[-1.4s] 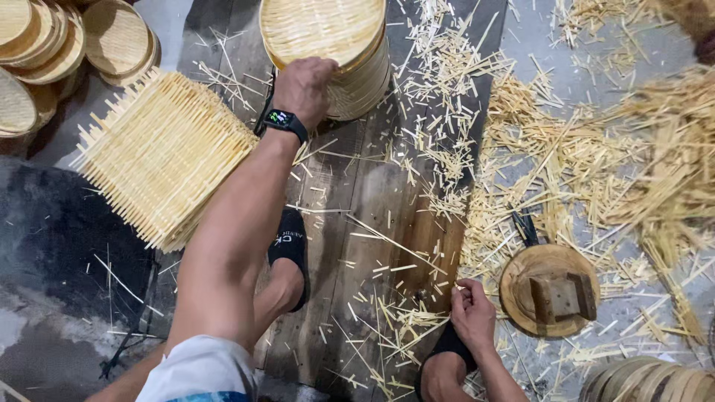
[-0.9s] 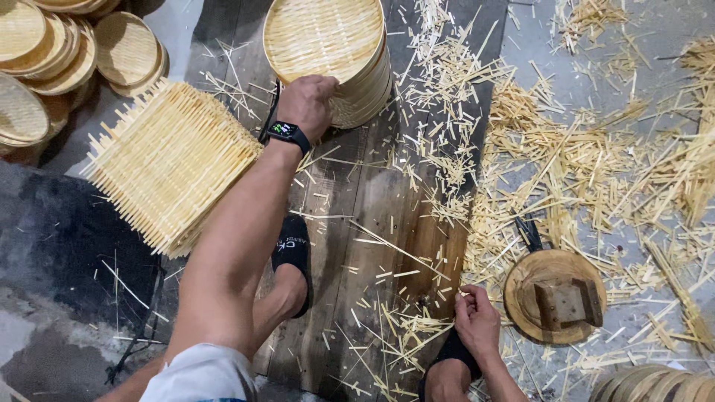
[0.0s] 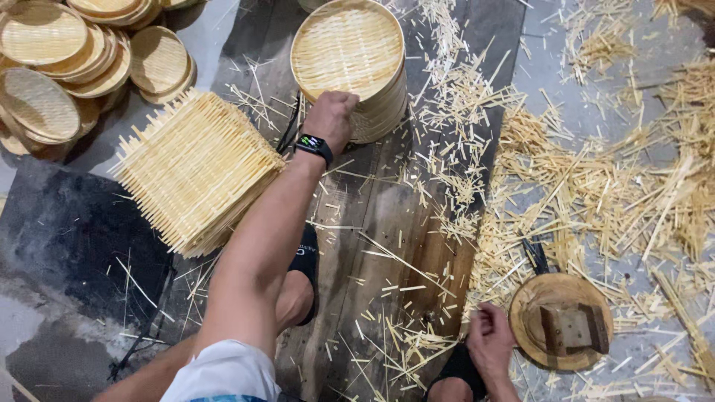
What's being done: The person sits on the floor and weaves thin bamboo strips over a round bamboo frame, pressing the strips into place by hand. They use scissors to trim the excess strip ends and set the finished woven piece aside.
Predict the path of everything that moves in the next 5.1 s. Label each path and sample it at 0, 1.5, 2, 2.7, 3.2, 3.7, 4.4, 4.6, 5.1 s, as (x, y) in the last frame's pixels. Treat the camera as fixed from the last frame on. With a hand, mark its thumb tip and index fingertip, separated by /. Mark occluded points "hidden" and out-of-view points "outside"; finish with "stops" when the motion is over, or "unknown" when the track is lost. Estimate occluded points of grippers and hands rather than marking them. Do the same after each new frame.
round woven bamboo tray: (347, 51) (344, 70) stops
woven bamboo mat: (197, 169) (188, 183) (201, 186) (448, 280) (437, 266) stops
loose bunch of bamboo hoops: hidden hidden hidden hidden hidden outside outside outside (698, 336)
left hand: (342, 113)/(354, 97) (217, 211)/(206, 193) (252, 217)/(245, 202) (432, 353)/(451, 332) (386, 261)/(383, 254) (341, 241)/(334, 228) (323, 249)/(306, 235) (332, 252)/(319, 233) outside/(607, 396)
right hand: (476, 312)/(485, 303) (463, 322)/(454, 323) (473, 321)/(463, 325) (491, 299)/(491, 289) (476, 287)/(488, 281) outside outside outside/(711, 380) outside

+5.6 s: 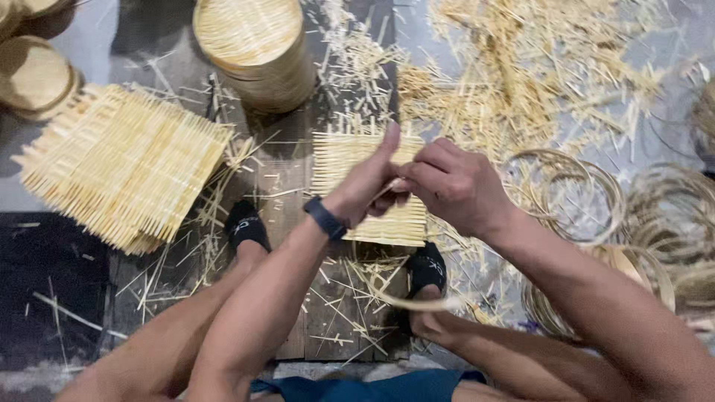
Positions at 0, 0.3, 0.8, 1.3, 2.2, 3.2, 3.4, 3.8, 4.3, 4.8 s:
woven bamboo mat: (369, 185) (369, 185) (369, 185) (369, 185) (369, 185) (369, 185) (369, 185) (376, 172) (369, 182) (368, 187)
thin bamboo hoop: (425, 243) (424, 243) (370, 168) (370, 177) (368, 187) (366, 188) (366, 185) (370, 176) (369, 179) (368, 184)
left hand: (384, 128)/(392, 192) (368, 145)/(374, 193) (300, 146)/(318, 156) (305, 152)/(316, 165) (324, 184)/(319, 180) (325, 184)/(321, 182) (329, 179)/(325, 178) (361, 138)/(362, 137) (361, 135)/(361, 139) (362, 135)/(356, 146)
right hand: (407, 181)/(408, 172) (384, 185)/(399, 184) (382, 215)/(386, 199) (429, 144)/(416, 162) (410, 184)/(415, 177) (409, 186)/(414, 181) (404, 181)/(409, 175) (352, 213)/(344, 184) (378, 142)/(377, 135) (395, 141)/(392, 149)

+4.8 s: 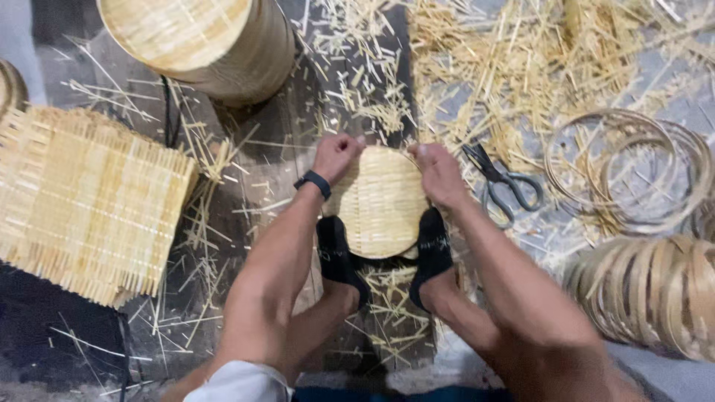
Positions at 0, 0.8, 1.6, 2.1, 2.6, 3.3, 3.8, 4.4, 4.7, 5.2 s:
round wooden mold with handle: hidden (366, 211) (378, 207) (383, 213) (382, 221) stops
large dark scissors: (498, 182) (497, 179) (442, 201) (441, 192) (446, 191) (437, 189) (442, 188) (429, 187) (437, 187) (441, 195)
woven bamboo mat: (380, 202) (368, 216) (378, 211) (380, 217) (378, 224) (377, 217) (376, 219) (383, 221) stops
thin bamboo hoop: (380, 202) (366, 218) (379, 212) (382, 218) (380, 224) (380, 219) (377, 220) (386, 222) stops
left hand: (367, 134)/(361, 148) (331, 266)/(338, 235) (413, 225)/(365, 184) (410, 234)/(387, 188) (397, 251)/(402, 200) (386, 238)/(390, 191) (373, 245)/(403, 208) (400, 248)/(368, 188) (381, 256)/(383, 194) (400, 242)/(383, 187)
right hand: (413, 144)/(409, 150) (501, 216)/(522, 190) (446, 218)/(468, 197) (454, 204)/(470, 193) (456, 201)/(466, 188) (447, 204)/(463, 188) (452, 197)/(463, 187) (451, 202)/(458, 185) (452, 204)/(452, 181) (447, 195)/(451, 166)

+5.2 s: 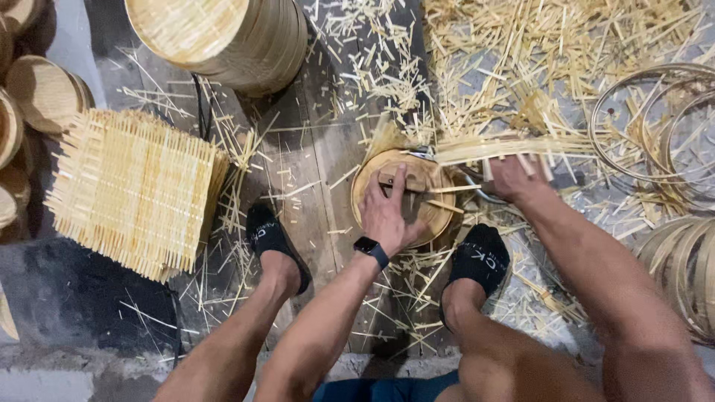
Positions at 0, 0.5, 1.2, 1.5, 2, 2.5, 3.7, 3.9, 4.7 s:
round wooden mold with handle: (404, 199) (404, 200) (403, 208) (406, 199) (414, 206) (414, 206) (410, 198) (402, 210) (440, 212)
large dark scissors: (465, 168) (468, 161) (463, 164) (536, 134) (536, 141) stops
woven bamboo mat: (403, 199) (404, 200) (403, 208) (408, 198) (416, 200) (417, 206) (411, 199) (396, 210) (383, 189)
thin bamboo hoop: (403, 199) (404, 200) (403, 208) (408, 198) (416, 200) (417, 206) (411, 199) (396, 210) (383, 189)
left hand: (423, 221)/(401, 162) (395, 219)/(420, 177) (404, 221)/(429, 214) (402, 223)/(410, 178) (411, 157)/(404, 150) (383, 153)/(376, 144) (391, 230)/(392, 225) (366, 220)/(369, 208) (334, 164)/(337, 161)
right hand: (470, 166)/(474, 134) (477, 164)/(496, 155) (490, 180)/(495, 166) (526, 153)/(570, 134) (445, 174)/(450, 171) (446, 197)/(453, 199) (447, 221)/(448, 229) (427, 229)/(466, 173) (470, 221)/(449, 203)

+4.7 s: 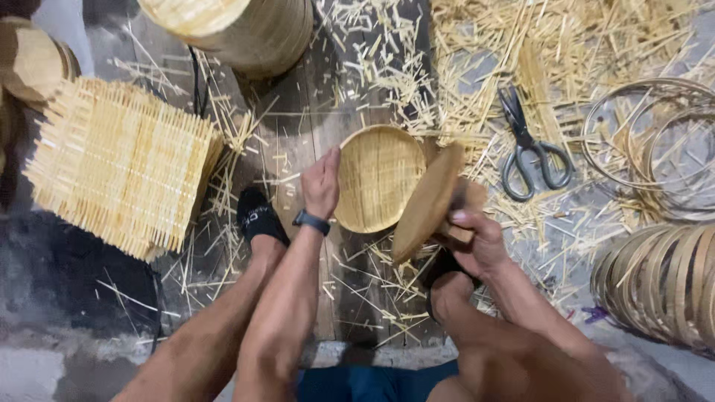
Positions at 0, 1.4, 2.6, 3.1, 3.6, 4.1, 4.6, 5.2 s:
round wooden mold with handle: (433, 204) (476, 196) (383, 167) (383, 167) hidden hidden hidden hidden
woven bamboo mat: (380, 179) outside outside stops
thin bamboo hoop: (380, 179) outside outside stops
woven bamboo mat: (121, 165) (121, 165) (114, 159) (270, 139) (382, 174) (379, 175) (381, 182) (381, 182)
thin bamboo hoop: hidden hidden hidden hidden hidden hidden (659, 152) (607, 165)
left hand: (332, 152)/(334, 149) (226, 25)/(229, 6) (208, 172)/(169, 158) (275, 201)/(279, 190) (331, 181)/(314, 172) (329, 180)/(319, 169) (298, 179)/(274, 163) (463, 155)/(476, 147)
right hand: (461, 215)/(442, 197) (503, 205)/(489, 183) (447, 192)/(435, 196) (479, 174)/(445, 177) (434, 181)/(438, 169) (435, 182)/(444, 171) (622, 192)/(616, 188) (712, 253)/(673, 247)

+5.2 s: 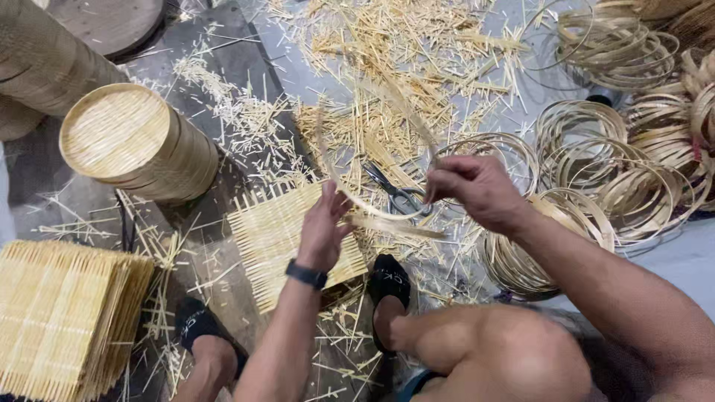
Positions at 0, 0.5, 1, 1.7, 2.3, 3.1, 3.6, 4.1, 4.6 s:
thin bamboo hoop: (377, 156) (437, 287) (374, 221) (337, 257) (347, 260) (279, 209) (270, 212) (296, 238) (297, 240)
left hand: (325, 187)/(340, 187) (397, 236)/(400, 217) (304, 192)/(296, 178) (277, 217)/(292, 208) (255, 198)/(287, 237) (197, 218)/(211, 229) (192, 218)/(207, 227) (250, 251)/(246, 248) (257, 253)/(249, 251)
right hand: (436, 177)/(429, 184) (529, 166)/(522, 159) (488, 183)/(491, 160) (312, 210)/(307, 196) (283, 229)/(286, 223) (342, 162)/(309, 181) (343, 182)/(316, 193) (332, 216)/(334, 208) (332, 216)/(334, 209)

